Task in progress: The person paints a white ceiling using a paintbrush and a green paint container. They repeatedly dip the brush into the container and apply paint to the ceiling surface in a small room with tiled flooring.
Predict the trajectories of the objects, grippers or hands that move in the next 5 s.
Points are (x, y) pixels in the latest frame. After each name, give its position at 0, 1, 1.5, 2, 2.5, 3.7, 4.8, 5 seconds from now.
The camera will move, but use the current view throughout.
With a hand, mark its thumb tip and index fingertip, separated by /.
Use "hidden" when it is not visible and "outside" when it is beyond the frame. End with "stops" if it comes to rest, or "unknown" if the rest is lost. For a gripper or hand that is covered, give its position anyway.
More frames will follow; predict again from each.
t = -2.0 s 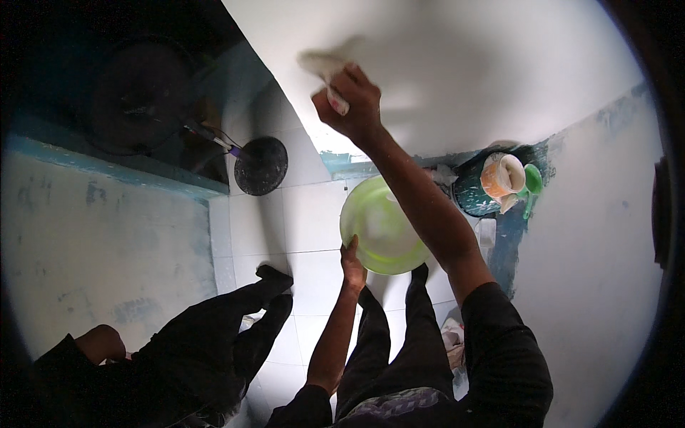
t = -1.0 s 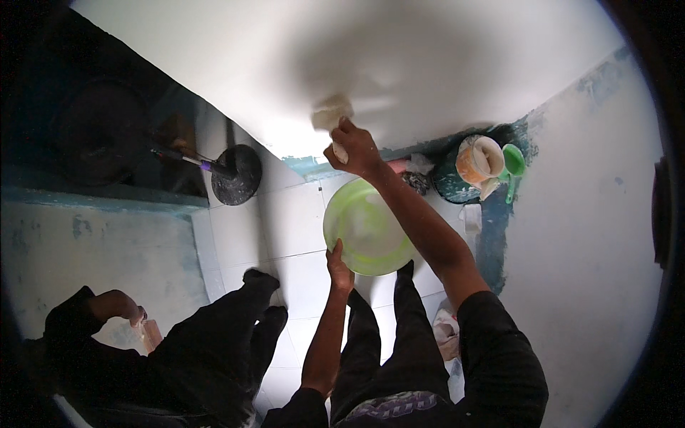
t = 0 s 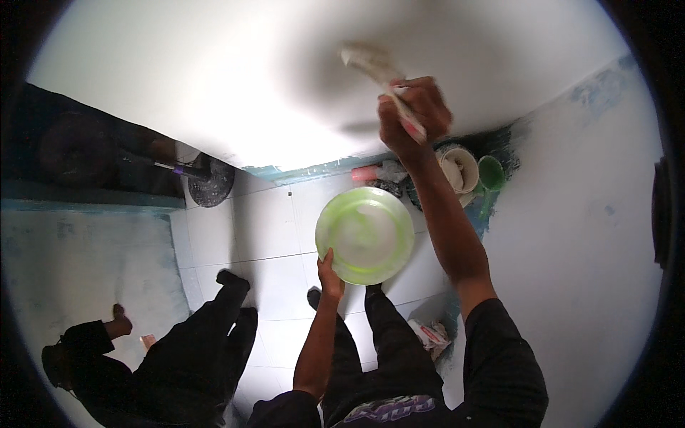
paintbrush with white and red handle: (383, 81) (410, 112) (459, 100) (465, 137) (464, 196) (480, 180) (376, 94) (384, 101)
round green paint bowl: (365, 235) (391, 238) (409, 212) (412, 213) (410, 211) (407, 224) (360, 261) (373, 259)
left hand: (330, 250)/(330, 243) (354, 249)/(356, 241) (373, 228)/(371, 217) (372, 226)/(371, 219) (368, 227)/(362, 218) (360, 239)/(361, 229) (317, 276)/(317, 264) (328, 273)/(329, 262)
right hand: (386, 95)/(395, 96) (408, 129)/(414, 132) (467, 115)/(476, 122) (479, 149)/(488, 156) (465, 204)/(471, 198) (484, 182)/(488, 180) (390, 124)/(383, 106) (391, 143)/(384, 132)

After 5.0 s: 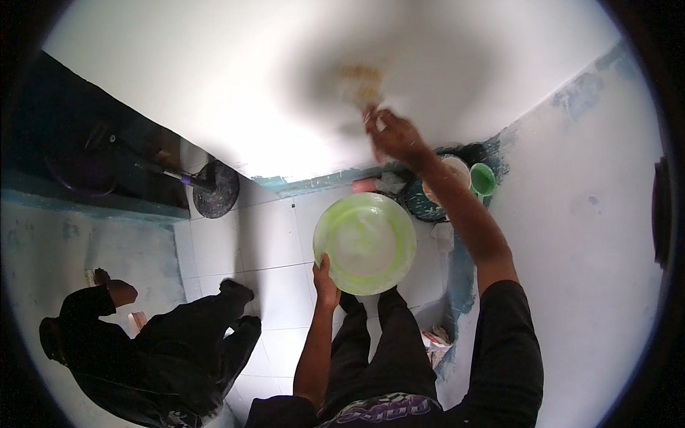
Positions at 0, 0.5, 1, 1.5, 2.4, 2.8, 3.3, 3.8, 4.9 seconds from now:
paintbrush with white and red handle: (366, 101) (407, 74) (425, 74) (413, 138) (485, 72) (454, 139) (480, 94) (530, 73) (515, 112)
round green paint bowl: (365, 244) (378, 241) (398, 232) (415, 222) (439, 221) (451, 217) (457, 224) (452, 233) (480, 208)
left hand: (324, 255)/(325, 249) (341, 255)/(340, 249) (362, 247)/(358, 242) (380, 230)/(378, 228) (410, 230)/(405, 227) (423, 225)/(419, 223) (430, 231)/(427, 227) (428, 241)/(422, 236) (455, 210)/(449, 210)
right hand: (374, 133)/(367, 124) (405, 117)/(399, 99) (433, 108)/(427, 91) (423, 146)/(420, 142) (486, 98)/(485, 85) (458, 152)/(452, 141) (484, 125)/(481, 110) (524, 93)/(529, 86) (518, 132)/(516, 123)

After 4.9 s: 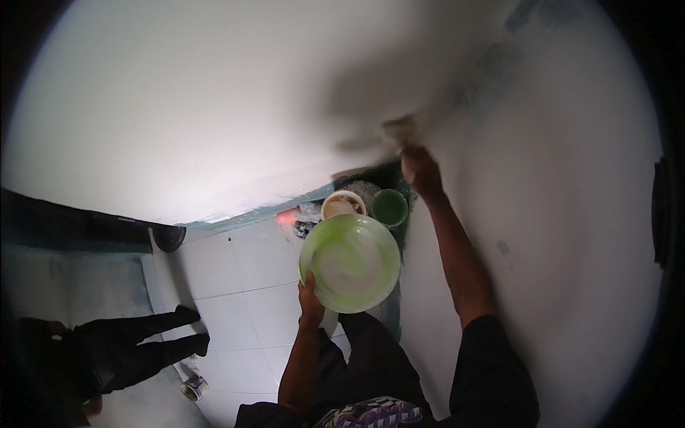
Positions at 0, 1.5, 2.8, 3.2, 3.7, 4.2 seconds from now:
paintbrush with white and red handle: (404, 139) (282, 120) (203, 166) (204, 187) (150, 157) (147, 190)
round green paint bowl: (349, 263) (285, 274) (257, 286) (254, 287) (228, 294) (208, 293)
left hand: (308, 272)/(313, 266) (255, 285)/(260, 279) (227, 296)/(234, 291) (225, 301)/(231, 295) (201, 305)/(208, 299) (182, 301)/(191, 294)
right hand: (408, 165)/(403, 155) (291, 157)/(283, 144) (213, 182)/(203, 177) (210, 202)/(207, 195) (162, 187)/(149, 182) (155, 206)/(149, 201)

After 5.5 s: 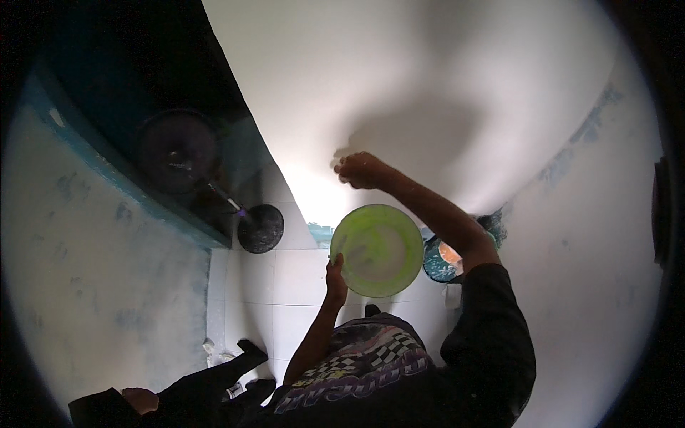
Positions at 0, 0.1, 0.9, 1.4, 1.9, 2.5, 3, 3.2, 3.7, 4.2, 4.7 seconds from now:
paintbrush with white and red handle: (338, 164) (344, 123) outside (307, 115) (280, 63) (237, 1) (234, 5) outside outside outside hidden
round green paint bowl: (377, 250) (379, 250) (375, 227) (360, 226) (341, 220) (339, 231) (335, 235) (343, 235) (363, 222) (380, 211) (370, 207)
left hand: (340, 254)/(343, 250) (341, 252)/(346, 248) (335, 233)/(341, 228) (318, 234)/(324, 227) (301, 230)/(308, 223) (296, 240)/(300, 234) (293, 239)/(302, 233) (300, 238)/(310, 233) (325, 224)/(332, 220) (342, 218)/(347, 213) (334, 216)/(338, 210)
right hand: (346, 174)/(345, 168) (349, 134)/(349, 128) (338, 3)/outside (314, 108)/(309, 106) (284, 90)/(280, 82) (238, 33)/(238, 24) (236, 11)/(233, 8) outside outside outside unknown

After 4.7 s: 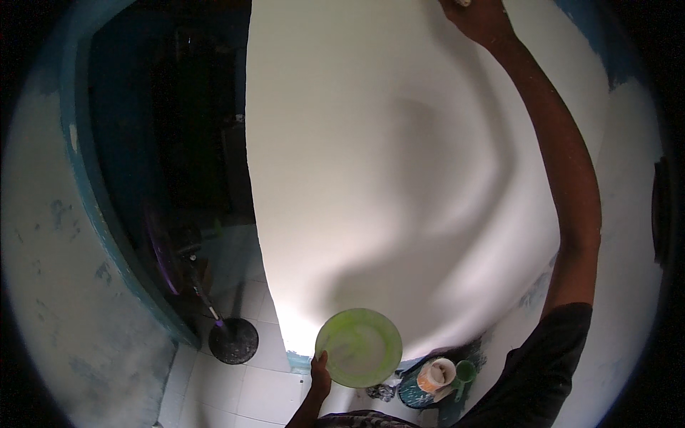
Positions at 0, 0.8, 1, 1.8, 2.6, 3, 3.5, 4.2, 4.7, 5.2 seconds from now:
paintbrush with white and red handle: (462, 2) (389, 12) (356, 103) (322, 82) (473, 32) (524, 72) (593, 54) (555, 93) (571, 71) (568, 85)
round green paint bowl: (359, 348) (355, 355) (351, 355) (346, 357) (380, 360) (412, 357) (433, 370) (437, 362) (460, 343) (481, 336)
left hand: (324, 352)/(327, 347) (319, 357)/(323, 354) (317, 358)/(322, 354) (310, 358)/(315, 354) (350, 355)/(354, 350) (384, 356)/(385, 352) (401, 375)/(401, 370) (405, 364)/(405, 360) (432, 350)/(431, 344) (450, 349)/(448, 344)
right hand: outside (391, 19)/(386, 17) (361, 90)/(359, 94) (326, 78)/(325, 76) (479, 43)/(476, 33) (527, 93)/(523, 79) (601, 55)/(596, 50) (559, 94)/(555, 85) (577, 83)/(574, 74) (609, 66)/(607, 59)

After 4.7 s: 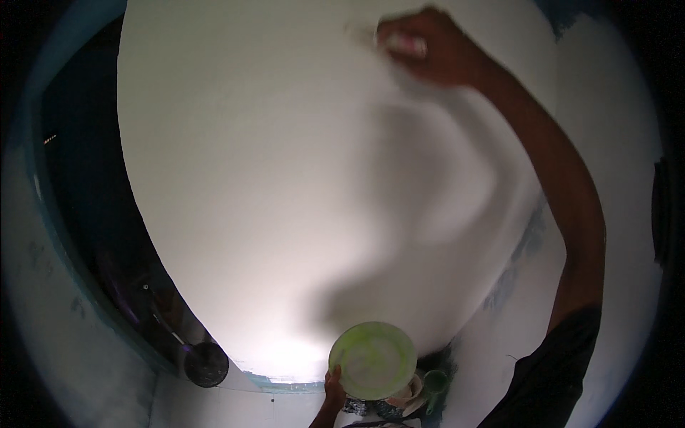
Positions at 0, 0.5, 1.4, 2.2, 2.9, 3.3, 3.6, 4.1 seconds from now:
paintbrush with white and red handle: (381, 40) (401, 58) (426, 84) (459, 133) (483, 111) (494, 128) (504, 144) (536, 92)
round green paint bowl: (372, 361) (400, 353) (380, 370) (400, 359) (408, 357) (410, 357) (413, 357) (425, 351)
left hand: (337, 366)/(342, 361) (359, 366)/(363, 361) (344, 375)/(349, 371) (368, 366)/(371, 362) (377, 363)/(379, 359) (380, 363)/(381, 359) (384, 363)/(384, 358) (396, 360)/(395, 356)
right hand: (398, 50)/(387, 42) (461, 1)/outside (440, 95)/(435, 84) (466, 135)/(459, 127) (493, 119)/(488, 109) (519, 45)/(518, 39) (513, 148)/(511, 139) (538, 104)/(538, 98)

